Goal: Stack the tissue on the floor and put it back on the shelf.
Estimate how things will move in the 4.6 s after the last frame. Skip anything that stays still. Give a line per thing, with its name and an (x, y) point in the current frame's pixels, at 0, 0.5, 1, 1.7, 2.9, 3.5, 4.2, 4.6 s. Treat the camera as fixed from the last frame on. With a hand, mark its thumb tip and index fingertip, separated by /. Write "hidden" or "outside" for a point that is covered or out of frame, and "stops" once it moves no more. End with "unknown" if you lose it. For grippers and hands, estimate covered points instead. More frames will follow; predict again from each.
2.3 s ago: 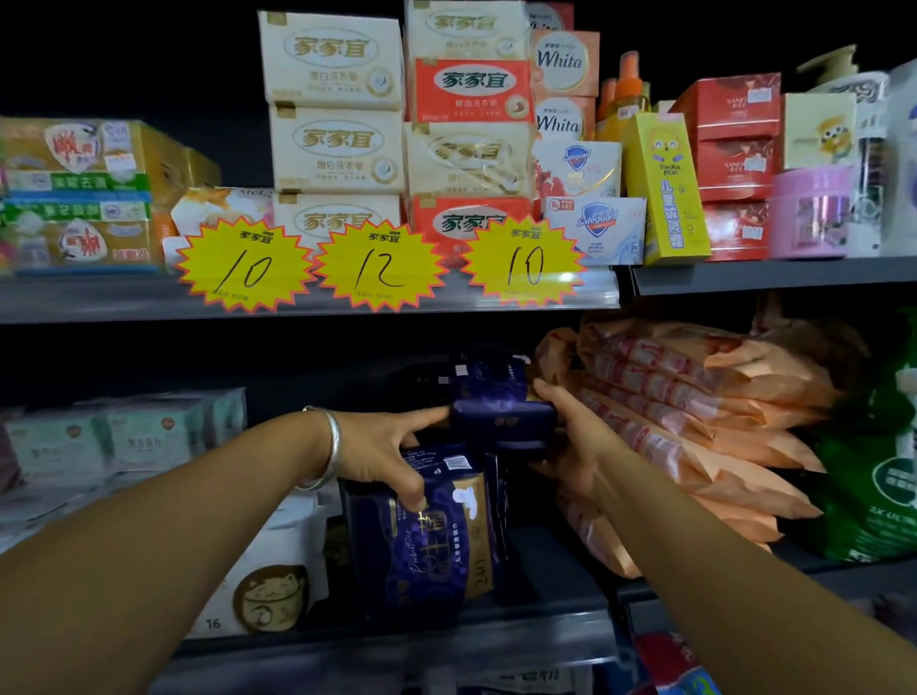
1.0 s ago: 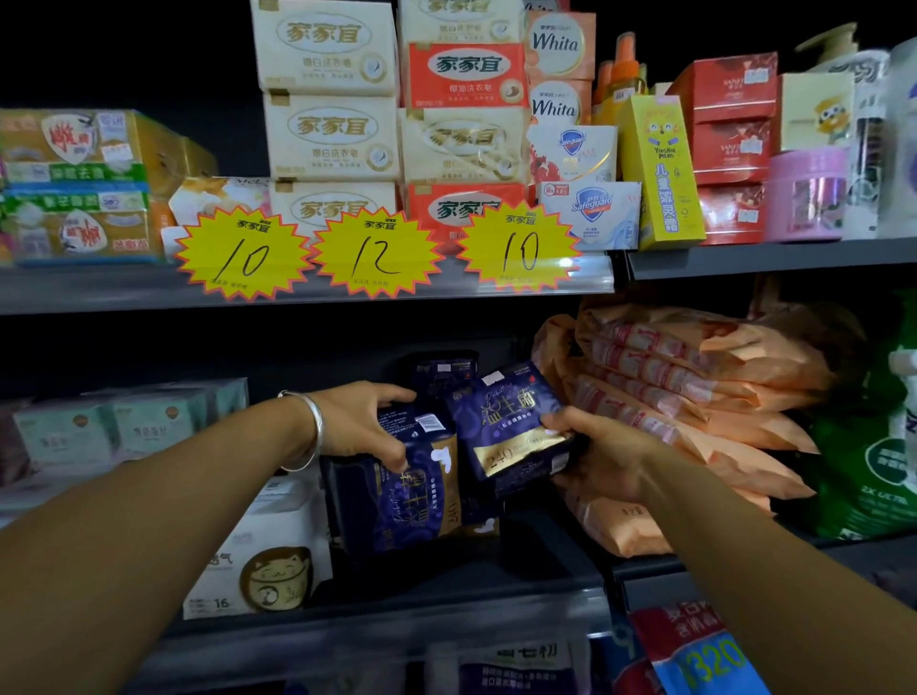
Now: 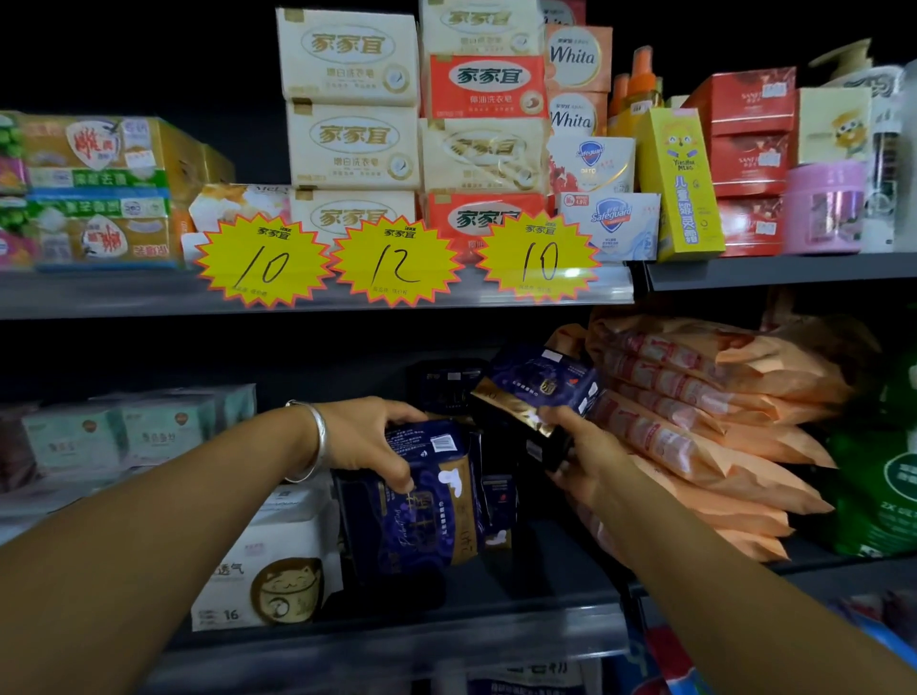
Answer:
dark purple tissue pack: (533, 398) (470, 401) (462, 407) (465, 414) stops
dark purple tissue pack: (411, 504) (428, 527) (436, 522) (450, 512) (501, 541) (507, 538) (503, 474) (503, 471)
left hand: (408, 489)/(436, 433) (428, 504)/(451, 446) (436, 493)/(459, 440) (460, 493)/(466, 429) (458, 470)/(438, 496) (460, 453)/(443, 491) (488, 486)/(474, 454) (469, 494)/(443, 423)
right hand: (532, 417)/(537, 420) (486, 423)/(503, 394) (469, 431)/(491, 389) (467, 483)/(466, 441) (538, 464)/(547, 460) (503, 556)/(514, 478) (553, 424)/(522, 458) (528, 481)/(522, 467)

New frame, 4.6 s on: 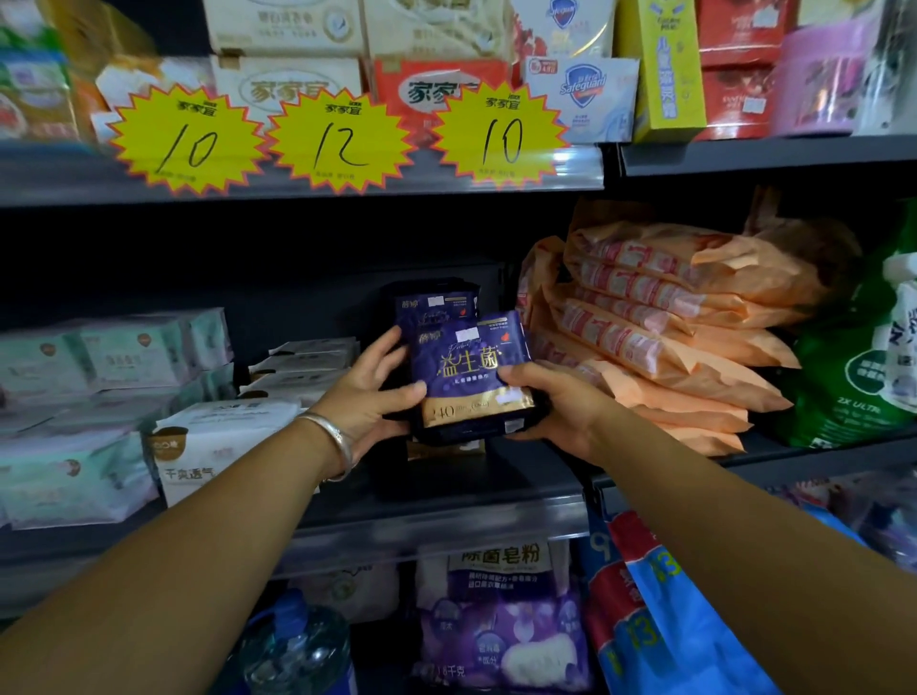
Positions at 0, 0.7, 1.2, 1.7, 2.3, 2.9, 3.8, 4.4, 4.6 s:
dark purple tissue pack: (436, 308) (436, 308) (436, 308) (436, 308) (428, 323) stops
dark purple tissue pack: (471, 377) (472, 443) (452, 445) (446, 435) stops
white tissue pack with cat picture: (222, 444) (222, 444) (222, 444) (222, 444) (222, 444) (222, 444) (222, 444) (231, 468) (239, 470)
left hand: (434, 395)/(409, 330) (441, 464)/(436, 426) (407, 463)/(414, 403) (426, 397)/(420, 387) (420, 359)/(402, 340) (417, 340)/(393, 320) (328, 378)/(345, 364) (194, 437)/(228, 387) (197, 465)/(215, 397)
right hand: (494, 382)/(489, 370) (489, 465)/(496, 379) (462, 458)/(472, 397) (444, 361)/(467, 377) (454, 356)/(465, 306) (437, 337)/(448, 286) (385, 374)/(381, 347) (296, 418)/(299, 400) (301, 406)/(307, 397)

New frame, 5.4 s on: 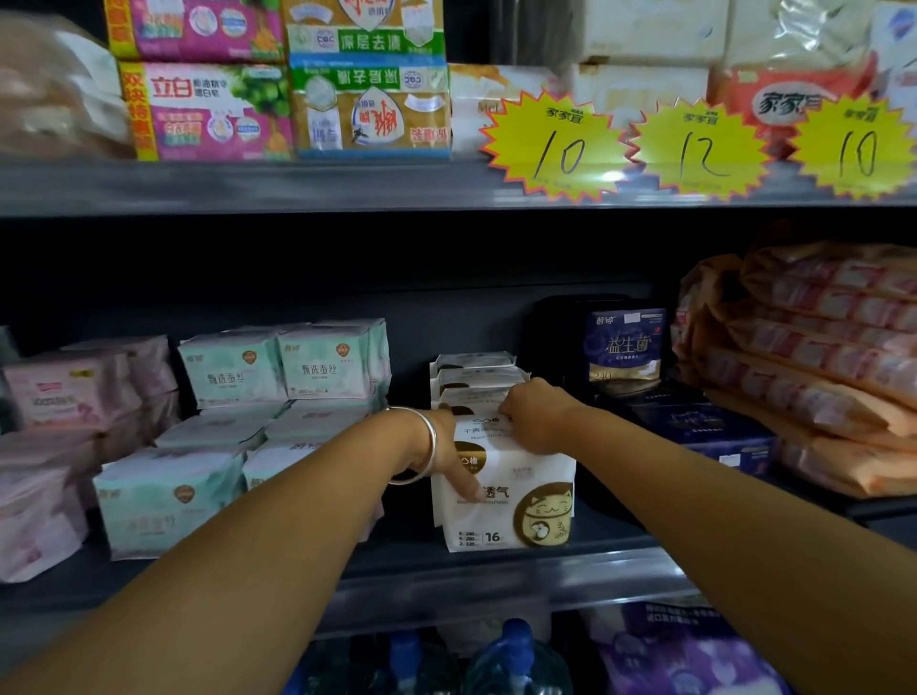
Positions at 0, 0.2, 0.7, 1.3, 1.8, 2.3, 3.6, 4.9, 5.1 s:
white tissue pack with cat picture: (507, 492) (507, 492) (510, 487) (545, 460) stops
small mint green tissue pack: (284, 469) (284, 469) (284, 469) (313, 491) (304, 489) (292, 489) (261, 482) stops
small mint green tissue pack: (165, 502) (165, 502) (165, 502) (194, 513) (207, 504) (206, 498) (210, 497) (220, 486) (220, 486)
left hand: (481, 501)/(466, 452) (483, 504)/(467, 455) (441, 492)/(427, 414) (229, 490)/(251, 415) (207, 493)/(244, 429) (174, 522)/(191, 438) (148, 518)/(168, 460) outside/(20, 417) outside
right hand: (510, 414)/(502, 411) (511, 416)/(502, 410) (486, 409)/(466, 395) (312, 476)/(319, 444) (291, 485)/(296, 450) (250, 515)/(286, 433) (189, 513)/(240, 430) outside/(44, 450) outside/(42, 460)

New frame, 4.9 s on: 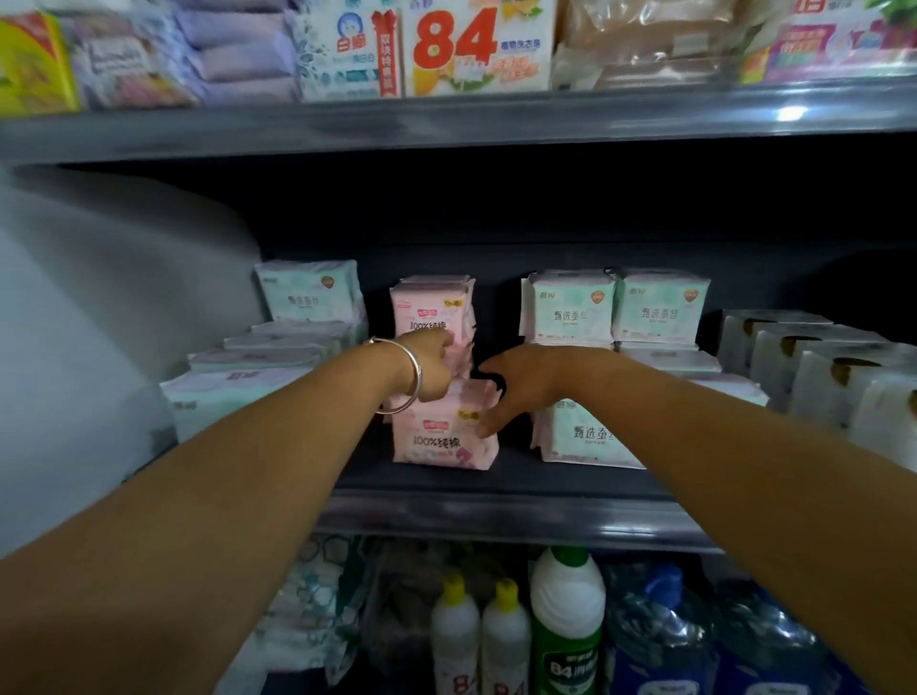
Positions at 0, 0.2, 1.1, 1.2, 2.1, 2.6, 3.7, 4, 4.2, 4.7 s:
pink tissue pack: (446, 427) (449, 425) (420, 426) (420, 426) (419, 408) stops
large mint green tissue pack: (229, 401) (229, 401) (229, 401) (229, 401) (277, 418) (275, 418) (243, 422) stops
left hand: (430, 388)/(448, 335) (399, 409)/(416, 347) (392, 434)/(395, 391) (393, 428)/(395, 388) (261, 375)/(294, 328) (186, 421)/(194, 383) (172, 402)/(190, 388) (173, 371)/(190, 365) (195, 351)/(212, 351) (205, 358)/(226, 347)
right hand: (475, 429)/(477, 365) (448, 437)/(466, 373) (411, 424)/(434, 387) (413, 423)/(433, 385) (302, 404)/(324, 368) (260, 415)/(291, 377) (208, 430)/(269, 364) (197, 364)/(256, 364) (226, 356)/(279, 359) (234, 360)/(283, 358)

